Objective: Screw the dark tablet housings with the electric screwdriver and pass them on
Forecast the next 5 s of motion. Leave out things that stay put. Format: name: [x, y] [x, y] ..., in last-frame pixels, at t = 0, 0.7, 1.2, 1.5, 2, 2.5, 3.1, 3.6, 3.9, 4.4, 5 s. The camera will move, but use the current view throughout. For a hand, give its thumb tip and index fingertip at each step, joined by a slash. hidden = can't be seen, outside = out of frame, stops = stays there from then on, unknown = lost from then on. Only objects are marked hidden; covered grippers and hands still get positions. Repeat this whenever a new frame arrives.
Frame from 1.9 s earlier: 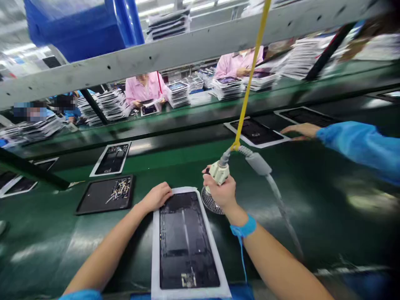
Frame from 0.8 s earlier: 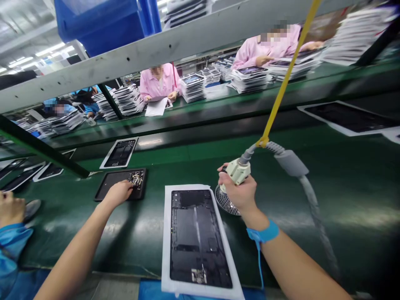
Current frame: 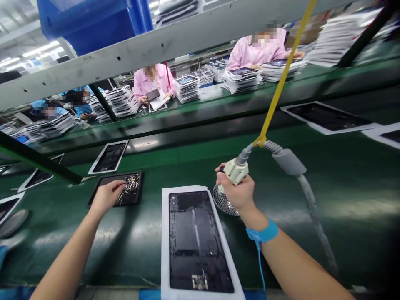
white electric screwdriver: [234, 172] [234, 172] [238, 173] [238, 171] [248, 170] [253, 167] [246, 171] [235, 164] [235, 164] [235, 164] [218, 170]
left hand: [125, 186]/[127, 185] [168, 198]/[170, 202] [169, 191]/[171, 192] [170, 188]/[172, 191] [169, 187]/[172, 189] [213, 189]/[213, 193] [226, 178]/[229, 177] [170, 184]/[173, 185] [173, 183]/[176, 186] stops
right hand: [217, 172]/[220, 169] [216, 173]/[219, 170] [219, 173]/[222, 170] [219, 172]/[223, 167] [229, 168]/[234, 164] [232, 166]/[238, 161] [225, 171]/[230, 164] [217, 164]/[222, 160] [217, 165]/[222, 160] [217, 164]/[222, 160] [200, 170]/[205, 164]

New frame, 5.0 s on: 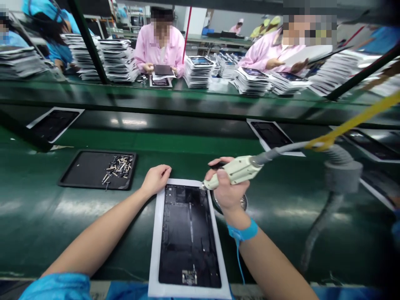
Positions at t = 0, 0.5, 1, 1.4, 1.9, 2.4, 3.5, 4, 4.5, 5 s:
white electric screwdriver: [238, 171] [182, 169] [180, 171] [239, 167] [255, 171] [252, 171] [222, 207] [213, 213] [262, 196] [265, 184]
dark tablet housing on white sheet: [188, 234] [188, 234] [188, 234] [189, 234] [184, 198] [184, 195] [184, 196] [185, 195] [183, 194] [173, 183]
left hand: [169, 170]/[172, 173] [171, 173]/[172, 174] [171, 174]/[171, 176] [177, 176]/[177, 174] [182, 162]/[181, 165] [183, 160]/[182, 162] [185, 161]/[183, 162] [184, 161]/[183, 162] [155, 186]/[152, 191] [158, 178]/[157, 182]
right hand: [216, 168]/[220, 161] [165, 172]/[169, 164] [161, 174]/[164, 172] [217, 166]/[221, 159] [233, 168]/[238, 162] [230, 167]/[235, 162] [206, 217]/[201, 198] [196, 222]/[196, 203] [241, 197]/[237, 182] [240, 183]/[241, 176]

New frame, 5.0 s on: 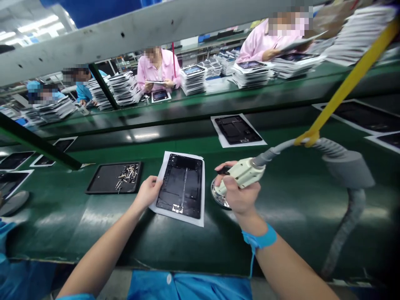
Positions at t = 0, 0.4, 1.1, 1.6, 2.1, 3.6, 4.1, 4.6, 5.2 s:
white electric screwdriver: [245, 172] [240, 174] [227, 176] [217, 174] [241, 169] stops
dark tablet housing on white sheet: [181, 186] [164, 144] [143, 142] stops
dark tablet housing on white sheet: [236, 130] [236, 130] [236, 130] [232, 125] [208, 146] [193, 229] stops
left hand: [162, 181]/[162, 185] [151, 140]/[151, 146] [214, 146]/[215, 145] [218, 144]/[215, 146] [189, 164]/[188, 168] [121, 190]/[120, 191] [139, 183]/[138, 183] [165, 188]/[168, 189] [166, 193]/[169, 189]
right hand: [221, 174]/[225, 169] [218, 175]/[221, 168] [211, 178]/[211, 171] [207, 176]/[205, 170] [225, 169]/[224, 165] stops

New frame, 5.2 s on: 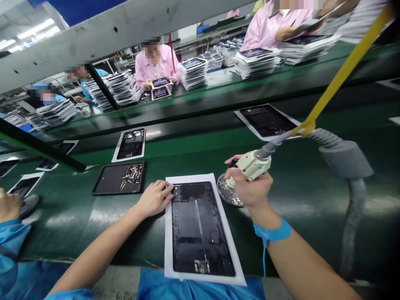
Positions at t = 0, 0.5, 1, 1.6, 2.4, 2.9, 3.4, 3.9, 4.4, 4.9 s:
white electric screwdriver: [251, 166] [252, 162] [248, 162] [248, 161] [178, 169] [205, 161] [249, 160] [247, 160] [248, 160] [252, 165]
left hand: [171, 192]/[174, 187] [173, 178]/[175, 181] [173, 178]/[176, 181] [173, 177]/[176, 180] [176, 178]/[177, 182] [174, 177]/[177, 180] [174, 177]/[177, 179] [174, 177]/[176, 180] [174, 177]/[176, 180] [190, 177]/[188, 180]
right hand: [228, 167]/[232, 162] [230, 163]/[235, 158] [226, 163]/[231, 157] [226, 161]/[233, 156] [164, 174]/[168, 166] [186, 165]/[192, 156] [227, 160]/[236, 154] [226, 161]/[234, 154] [226, 161]/[235, 154] [228, 165]/[236, 156]

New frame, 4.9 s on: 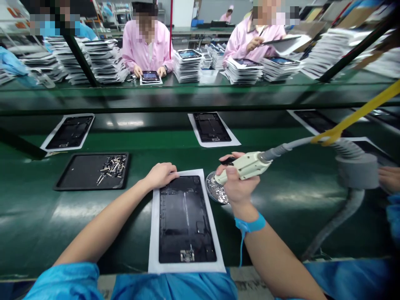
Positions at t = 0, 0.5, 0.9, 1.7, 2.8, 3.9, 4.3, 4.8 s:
white electric screwdriver: [248, 167] [210, 188] [204, 190] [230, 177] [248, 174] [243, 170] [245, 169] [246, 168]
dark tablet housing on white sheet: [185, 217] [178, 181] [177, 181] [187, 184] [115, 123] stops
dark tablet housing on white sheet: [212, 128] [212, 128] [212, 128] [212, 128] [212, 128] [193, 124] [190, 187] [186, 223]
left hand: [178, 173]/[175, 176] [176, 150]/[174, 152] [176, 151]/[174, 152] [160, 183]/[152, 189] [170, 133]/[170, 130] [178, 144]/[180, 145] [170, 220]/[171, 222] [177, 274]/[177, 269]
right hand: [225, 164]/[232, 156] [193, 194]/[195, 177] [188, 196]/[189, 181] [210, 179]/[212, 168] [225, 173]/[227, 166] [223, 171]/[226, 164] stops

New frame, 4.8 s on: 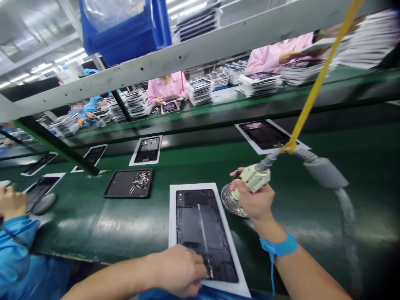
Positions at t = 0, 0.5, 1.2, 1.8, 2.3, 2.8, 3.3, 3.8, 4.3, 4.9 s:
small thin metal part: hidden hidden [150, 190] [177, 192] stops
left hand: [197, 286]/[197, 281] [133, 190]/[136, 190] [147, 187]/[148, 186] [175, 193]/[178, 195] [175, 193]/[178, 195] [177, 193]/[174, 197] [177, 195]/[174, 196] [182, 194]/[174, 196] stops

